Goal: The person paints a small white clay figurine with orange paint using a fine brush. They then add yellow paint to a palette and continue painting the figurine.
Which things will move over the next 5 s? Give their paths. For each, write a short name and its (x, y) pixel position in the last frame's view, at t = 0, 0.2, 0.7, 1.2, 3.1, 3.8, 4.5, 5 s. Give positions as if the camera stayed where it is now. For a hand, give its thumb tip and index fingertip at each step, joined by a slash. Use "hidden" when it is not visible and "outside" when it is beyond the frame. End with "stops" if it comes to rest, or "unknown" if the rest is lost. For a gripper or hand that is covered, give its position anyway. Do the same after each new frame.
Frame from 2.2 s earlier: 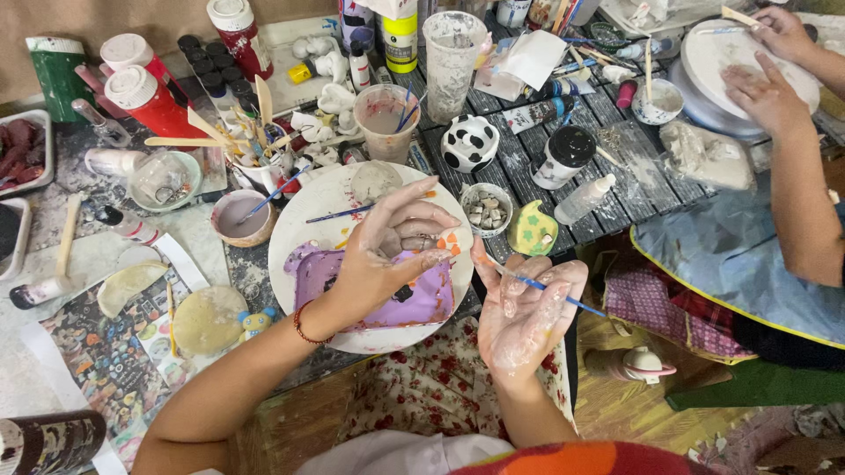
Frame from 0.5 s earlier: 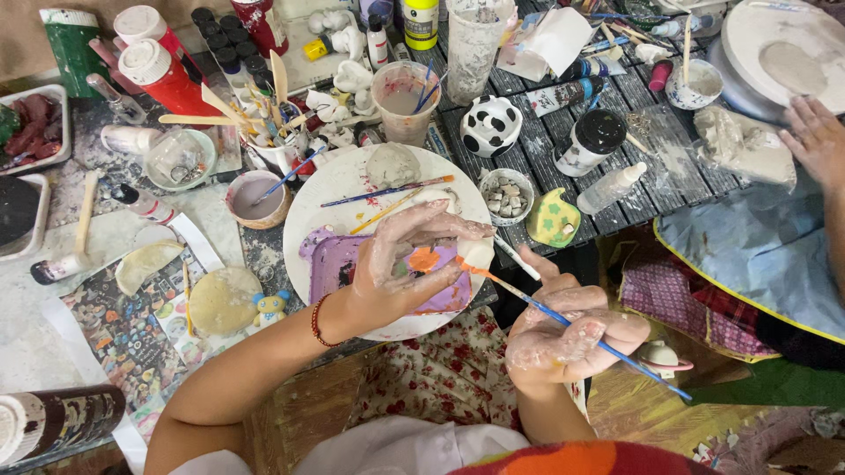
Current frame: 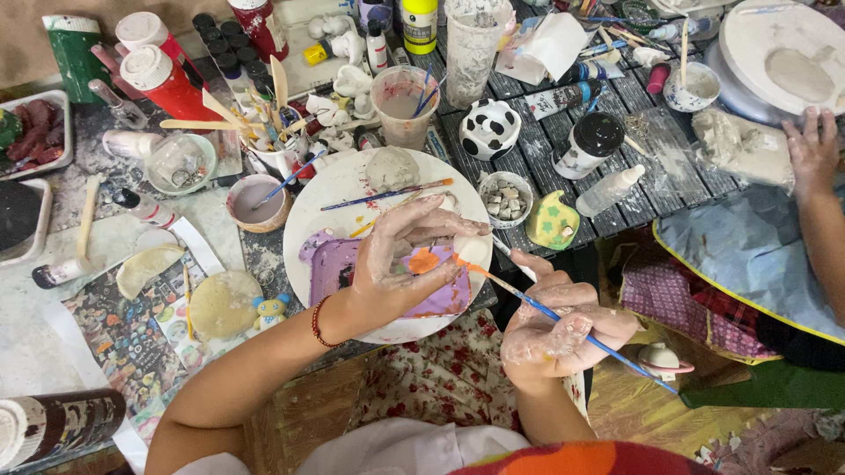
small white clay figurine with orange spots: (471, 251) (472, 249) (469, 247) (469, 243) (469, 244) (468, 242) (467, 233) (477, 227)
fine paintbrush with long blue handle: (565, 325) (567, 329) (564, 326) (566, 324) (553, 338) (556, 337) (589, 314) (552, 249)
left hand: (459, 268)/(438, 204) (459, 265)/(438, 200) (462, 264)/(441, 194) (460, 261)/(436, 191) (459, 265)/(430, 190) (459, 261)/(432, 188) (459, 253)/(432, 176) (467, 252)/(454, 163)
right hand: (578, 320)/(582, 308) (587, 331)/(591, 318) (566, 326)/(575, 310) (579, 325)/(586, 312) (553, 348)/(567, 329) (549, 344)/(570, 328) (597, 326)/(593, 296) (481, 250)/(532, 253)

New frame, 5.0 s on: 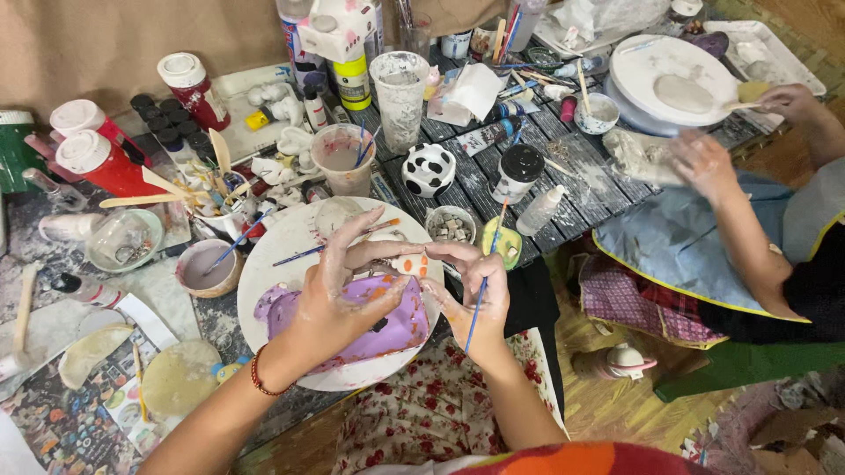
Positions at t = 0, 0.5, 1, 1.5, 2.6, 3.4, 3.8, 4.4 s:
small white clay figurine with orange spots: (413, 264) (417, 271) (406, 266) (400, 266) (418, 290) stops
fine paintbrush with long blue handle: (486, 274) (485, 279) (512, 305) (521, 308) (546, 314) (526, 354) stops
left hand: (407, 289)/(379, 212) (414, 290)/(375, 209) (405, 286)/(353, 205) (400, 287)/(343, 204) (418, 315)/(388, 218) (418, 318)/(391, 216) (419, 322)/(394, 218) (420, 322)/(398, 221)
right hand: (423, 284)/(469, 280) (430, 281)/(469, 283) (493, 284)/(500, 283) (513, 305)/(507, 292) (520, 316)/(525, 299) (498, 349)/(504, 325) (503, 349)/(508, 324) (492, 344)/(496, 325)

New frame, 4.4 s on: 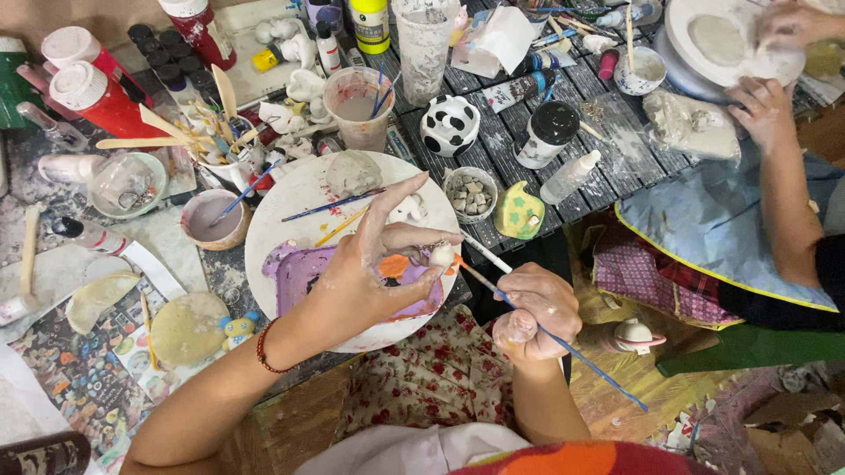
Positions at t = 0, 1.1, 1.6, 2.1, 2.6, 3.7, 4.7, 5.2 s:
fine paintbrush with long blue handle: (551, 334) (539, 335) (541, 335) (538, 338) (556, 317) (571, 290) stops
left hand: (439, 291)/(422, 178) (438, 273)/(421, 184) (438, 274)/(417, 178) (440, 274)/(420, 180) (439, 273)/(420, 175) (432, 286)/(431, 183) stops
right hand: (517, 321)/(520, 298) (511, 321)/(512, 300) (509, 316)/(510, 295) (505, 315)/(509, 294) (518, 322)/(532, 286) (566, 290)/(551, 274) (566, 300)/(552, 280) (562, 297)/(549, 278)

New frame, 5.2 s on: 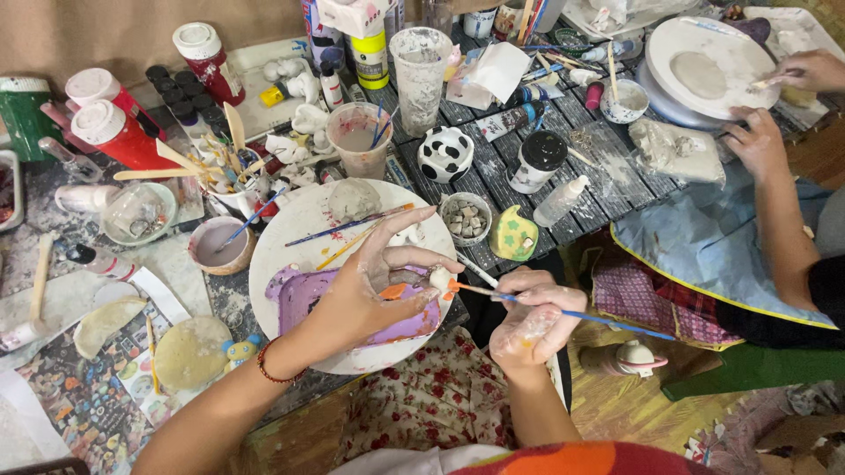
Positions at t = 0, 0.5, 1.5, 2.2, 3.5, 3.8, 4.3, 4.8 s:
small white clay figurine with orange spots: (444, 281) (440, 271) (443, 274) (443, 274) (445, 274) (446, 275) (444, 274) (440, 264)
fine paintbrush with long blue handle: (561, 311) (566, 315) (554, 352) (546, 354) (557, 324) (558, 327) (572, 322) (575, 305)
left hand: (430, 307)/(432, 211) (432, 292)/(417, 227) (436, 296)/(415, 214) (437, 295)/(416, 210) (434, 294)/(425, 208) (436, 294)/(425, 208) (434, 290)/(427, 210) (429, 281)/(425, 202)
right hand: (551, 314)/(539, 297) (553, 316)/(550, 294) (529, 352)/(539, 321) (521, 352)/(528, 322) (543, 324)/(537, 299) (543, 326)/(537, 303) (556, 318)/(548, 299) (569, 298)/(560, 284)

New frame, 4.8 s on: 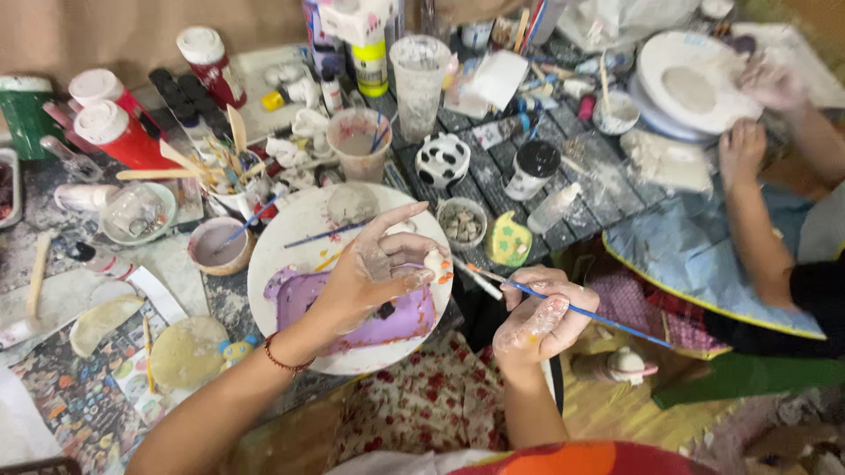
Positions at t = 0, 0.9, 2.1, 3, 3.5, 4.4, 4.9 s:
small white clay figurine with orange spots: (437, 265) (420, 245) (433, 266) (436, 270) (422, 259) (426, 268) (442, 277)
fine paintbrush with long blue handle: (566, 306) (557, 248) (544, 273) (544, 273) (560, 301) (549, 306) (538, 261)
left hand: (426, 281)/(423, 205) (407, 264)/(392, 182) (414, 271)/(429, 218) (416, 277)/(433, 220) (407, 280)/(382, 222) (412, 284)/(416, 258) (417, 293)/(426, 276)
right hand: (561, 299)/(552, 286) (560, 244)/(540, 241) (537, 274)/(535, 267) (539, 271)/(542, 264) (538, 291)/(550, 280) (524, 299)/(536, 286) (536, 260)/(526, 265)

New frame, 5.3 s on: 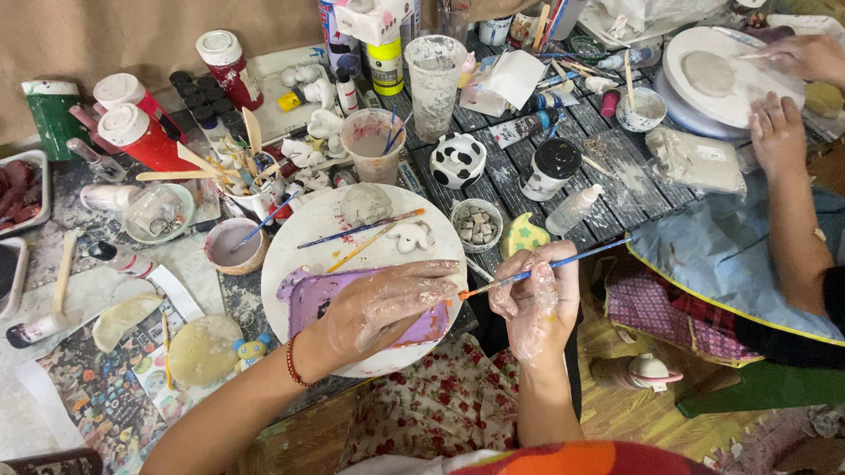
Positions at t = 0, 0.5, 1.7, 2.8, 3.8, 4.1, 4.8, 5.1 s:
fine paintbrush with long blue handle: (548, 265) (564, 278) (583, 294) (580, 287) (581, 290) (574, 292) (570, 296) (568, 297)
left hand: (435, 307)/(434, 293) (438, 311)/(438, 297) (425, 333)/(442, 312) (433, 335)/(443, 314) (438, 292)/(452, 225) (429, 298)/(463, 229) stops
right hand: (544, 264)/(535, 268) (573, 273)/(567, 270) (567, 290)/(566, 289) (565, 283)/(564, 283) (578, 286)/(571, 281) (570, 288)/(563, 282) (555, 291)/(554, 283) (554, 292)/(552, 285)

